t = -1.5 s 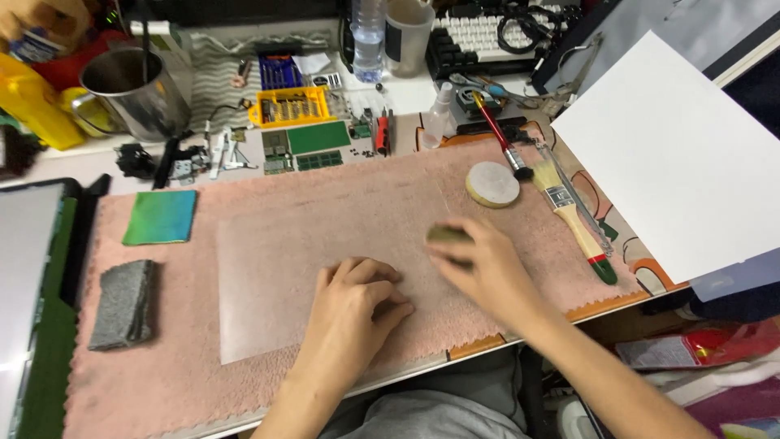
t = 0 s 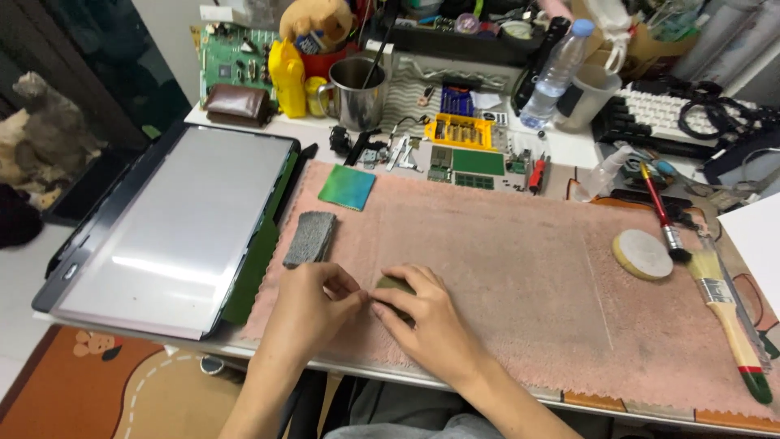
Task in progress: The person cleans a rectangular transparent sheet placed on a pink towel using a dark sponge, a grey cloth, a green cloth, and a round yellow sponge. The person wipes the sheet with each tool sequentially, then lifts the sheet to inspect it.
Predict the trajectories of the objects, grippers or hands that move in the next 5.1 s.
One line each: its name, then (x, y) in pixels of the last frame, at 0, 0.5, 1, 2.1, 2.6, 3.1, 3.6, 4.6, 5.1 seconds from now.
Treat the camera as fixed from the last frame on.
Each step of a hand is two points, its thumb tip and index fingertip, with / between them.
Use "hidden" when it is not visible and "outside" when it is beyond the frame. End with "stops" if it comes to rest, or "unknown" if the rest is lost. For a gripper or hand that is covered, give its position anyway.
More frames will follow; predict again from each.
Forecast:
dark round sponge: (394, 296) (547, 328) (494, 295) (438, 269) (577, 285) (422, 241) (585, 273) (546, 243) (636, 216)
left hand: (369, 294)/(360, 302) (368, 305)/(359, 308) (371, 304)/(360, 312) (379, 304)/(352, 291) (381, 300)/(339, 293) (383, 274)/(348, 283) (379, 281)/(347, 286) (379, 283)/(343, 289) (375, 272)/(352, 281)
right hand: (375, 308)/(369, 293) (528, 336)/(515, 322) (473, 307)/(464, 287) (417, 284)/(411, 265) (555, 294)/(546, 271) (405, 255)/(395, 236) (565, 280)/(556, 260) (527, 251)/(519, 237) (677, 202)/(650, 187)

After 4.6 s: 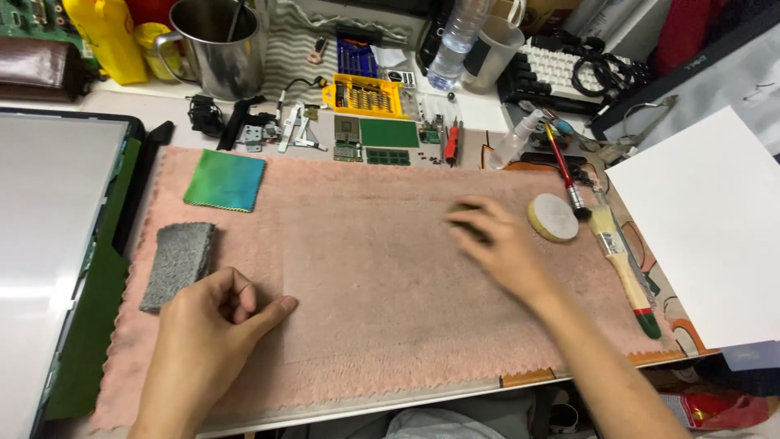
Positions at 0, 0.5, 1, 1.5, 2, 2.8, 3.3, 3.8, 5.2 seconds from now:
dark round sponge: (469, 223) (549, 186) (540, 238) (561, 237) (549, 245) (572, 236) (540, 283) (519, 273) (324, 226)
left hand: (291, 302)/(242, 324) (284, 290)/(255, 308) (311, 289)/(285, 259) (347, 286)/(343, 271) (278, 269)/(266, 248) (342, 366)/(294, 228) (337, 353)/(265, 214) (315, 351)/(288, 273) (283, 341)/(256, 338)
right hand: (452, 234)/(441, 218) (587, 170)/(559, 154) (553, 242)/(543, 203) (533, 249)/(560, 212) (527, 270)/(547, 214) (571, 250)/(570, 201) (531, 261)/(527, 233) (513, 297)/(505, 264) (314, 249)/(296, 234)

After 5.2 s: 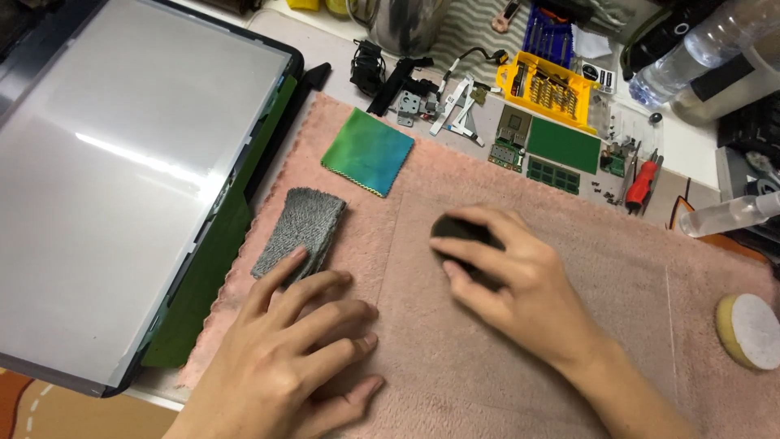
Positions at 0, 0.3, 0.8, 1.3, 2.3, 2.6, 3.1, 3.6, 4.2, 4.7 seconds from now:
dark round sponge: (467, 246) (461, 260) (523, 275) (559, 280) (627, 280) (624, 310) (652, 318) (671, 322) (422, 286) (447, 304)
left hand: (387, 376)/(358, 356) (383, 378)/(354, 360) (372, 374)/(406, 319) (376, 363)/(379, 328) (323, 375)/(376, 267) (330, 372)/(398, 264) (325, 369)/(390, 231) (350, 383)/(391, 211) (375, 355)/(416, 193) (376, 359)/(410, 203)
right hand: (446, 269)/(430, 244) (443, 283)/(426, 259) (506, 298)/(489, 274) (549, 310)/(532, 284) (609, 303)/(593, 278) (613, 338)/(600, 315) (639, 340)/(629, 319) (658, 351)/(652, 321) (399, 309)/(387, 281) (426, 327)/(414, 302)

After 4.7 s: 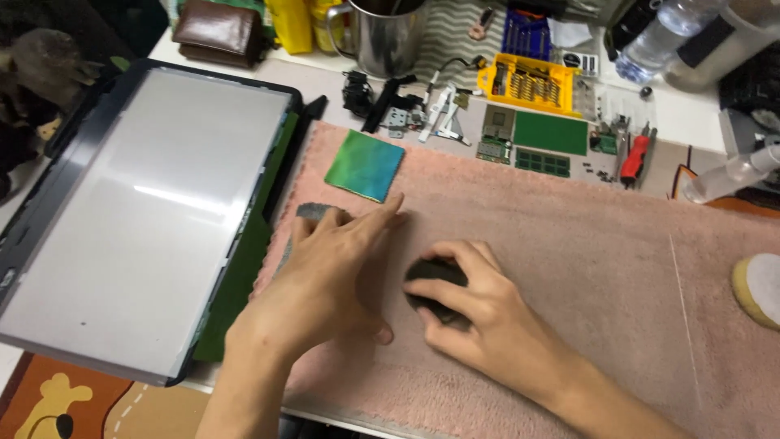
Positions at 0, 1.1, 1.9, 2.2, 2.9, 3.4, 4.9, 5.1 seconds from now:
dark round sponge: (438, 289) (590, 282) (629, 323) (691, 306) (428, 348) (495, 350) (691, 388) (723, 365)
left hand: (384, 347)/(400, 203) (362, 345)/(391, 228) (365, 341)/(397, 231) (388, 252)/(409, 229) (399, 265)/(399, 216) (394, 265)/(403, 223) (389, 261)/(401, 235) (386, 269)/(419, 237)
right hand: (421, 312)/(407, 290) (574, 315)/(560, 288) (615, 358)/(593, 326) (672, 328)/(665, 290) (412, 381)/(396, 364) (482, 388)/(463, 362) (662, 411)/(647, 386) (709, 388)/(698, 353)

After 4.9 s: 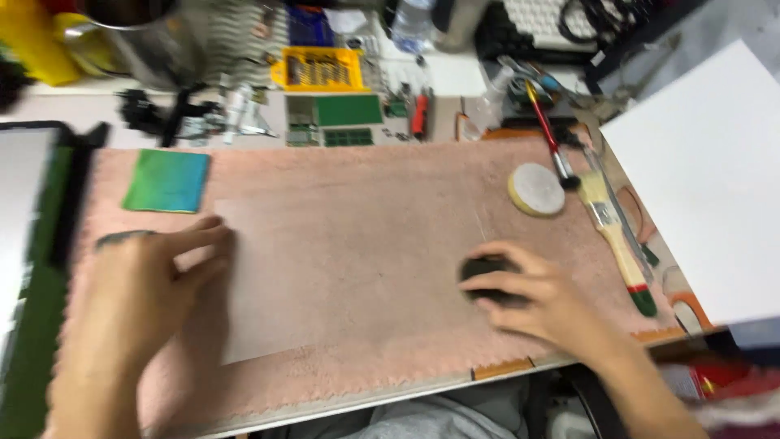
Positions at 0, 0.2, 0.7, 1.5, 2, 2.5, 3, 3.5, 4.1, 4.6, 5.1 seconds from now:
dark round sponge: (492, 280) (504, 253) (239, 329) (244, 333) (323, 314) (493, 276) (409, 276) (258, 301) (483, 244) (236, 263) (481, 220)
left hand: (220, 266)/(229, 237) (212, 274)/(237, 232) (202, 303)/(203, 298) (221, 345)/(211, 352) (226, 346)/(206, 356) (222, 350)/(202, 364) (237, 333)/(213, 347) (237, 340)/(220, 334) (243, 307)/(234, 300) (250, 321)/(186, 222) (247, 323)/(199, 229)
right hand: (481, 307)/(464, 292) (501, 275)/(487, 252) (238, 357)/(206, 350) (231, 361)/(213, 344) (314, 337)/(291, 325) (480, 294)/(462, 275) (396, 305)/(379, 282) (251, 324)/(227, 316) (470, 263)/(458, 230) (237, 295)/(205, 273) (469, 238)/(454, 216)

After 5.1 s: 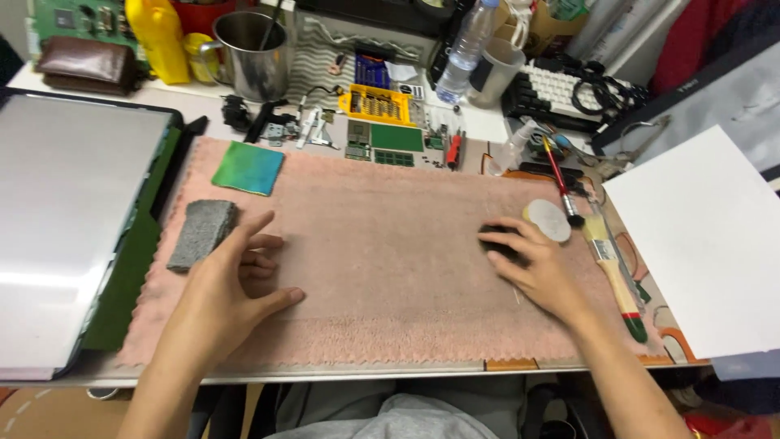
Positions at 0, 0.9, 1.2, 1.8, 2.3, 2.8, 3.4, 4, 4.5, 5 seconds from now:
dark round sponge: (502, 243) (334, 223) (486, 221) (306, 208) (458, 217) (509, 189) stops
folded grey cloth: (202, 234) (202, 234) (202, 234) (202, 234) (202, 234) (202, 234) (207, 239) (282, 214) (339, 178) (304, 206)
left hand: (300, 296)/(273, 212) (303, 270)/(255, 199) (301, 272)/(255, 198) (282, 253)/(260, 202) (279, 260)/(268, 207) (268, 258)/(274, 211) (204, 238)/(183, 193) (261, 221)/(263, 207) (265, 254)/(254, 229) (272, 326)/(263, 291)
right hand: (490, 256)/(478, 237) (324, 243)/(308, 228) (476, 236)/(469, 218) (293, 226)/(280, 200) (448, 228)/(440, 210) (497, 199)/(497, 174) (557, 205)/(545, 187) (345, 271)/(354, 204) (315, 193)/(335, 185) (318, 215)/(282, 192)

